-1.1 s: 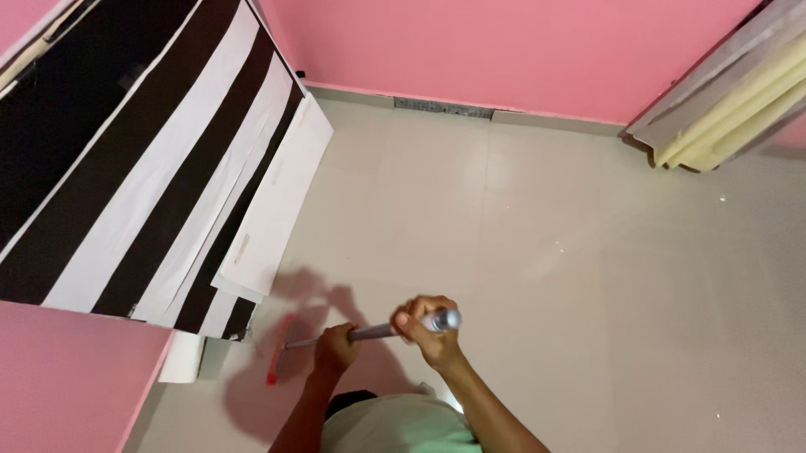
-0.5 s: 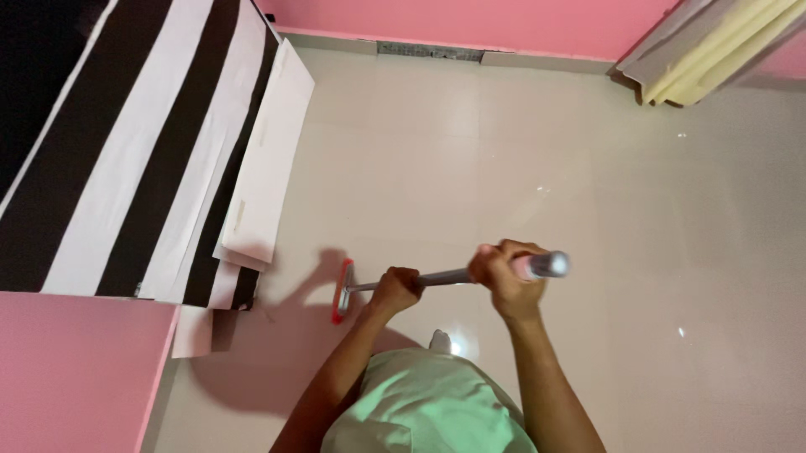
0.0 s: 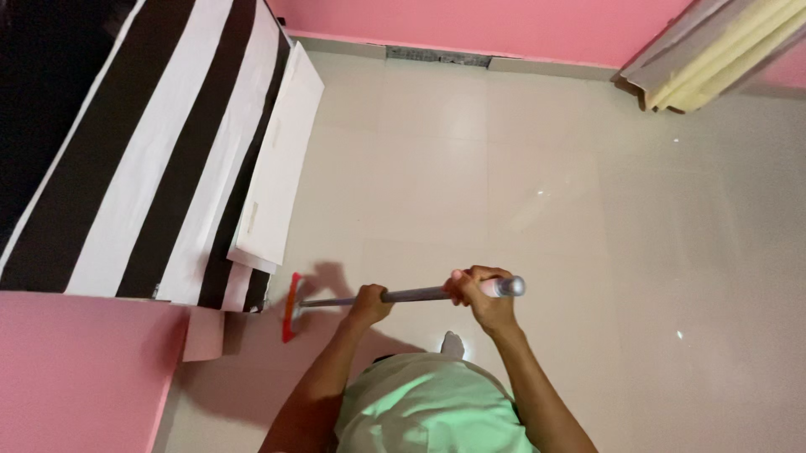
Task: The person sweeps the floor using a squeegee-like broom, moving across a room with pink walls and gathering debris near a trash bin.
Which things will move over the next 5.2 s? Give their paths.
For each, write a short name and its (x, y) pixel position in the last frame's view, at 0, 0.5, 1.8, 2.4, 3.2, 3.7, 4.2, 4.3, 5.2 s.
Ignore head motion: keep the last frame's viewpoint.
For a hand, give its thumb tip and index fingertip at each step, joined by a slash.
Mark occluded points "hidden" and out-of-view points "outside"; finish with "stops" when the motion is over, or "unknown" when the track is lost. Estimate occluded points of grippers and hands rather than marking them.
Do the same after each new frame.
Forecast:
red-headed broom with grey handle: (401, 296) (459, 303) (455, 342) (506, 343) (475, 361) (601, 437) (468, 392) (496, 399) (357, 447)
left hand: (393, 297)/(388, 299) (445, 300)/(435, 305) (443, 334)/(432, 336) (491, 335)/(478, 336) (453, 348)/(447, 346) (557, 403)/(545, 398) (440, 368)/(437, 369) (464, 375)/(458, 373) (350, 417)/(346, 418)
right hand: (458, 267)/(474, 297) (539, 286)/(560, 332) (539, 349)/(547, 384) (595, 338)/(610, 392) (576, 372)/(572, 397) outside (572, 411)/(573, 436) (606, 431)/outside outside

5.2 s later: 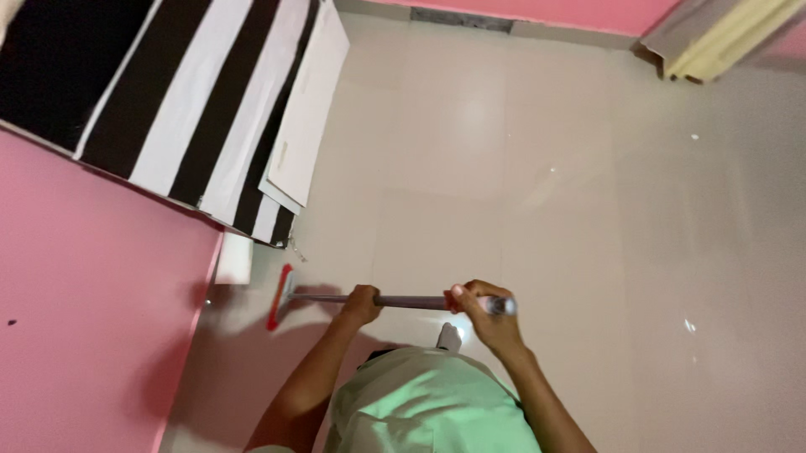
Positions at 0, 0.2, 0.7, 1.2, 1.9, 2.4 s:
red-headed broom with grey handle: (394, 301) (446, 312) (420, 331) (445, 328) (448, 350) (585, 393)
left hand: (381, 302)/(377, 304) (433, 311)/(425, 309) (407, 327)/(402, 331) (429, 319)/(425, 321) (426, 341)/(423, 341) (558, 371)/(542, 368)
right hand: (458, 286)/(461, 309) (513, 300)/(514, 333) (496, 318)/(508, 357) (521, 325)/(516, 349) (548, 356)/(547, 382) (673, 425)/outside

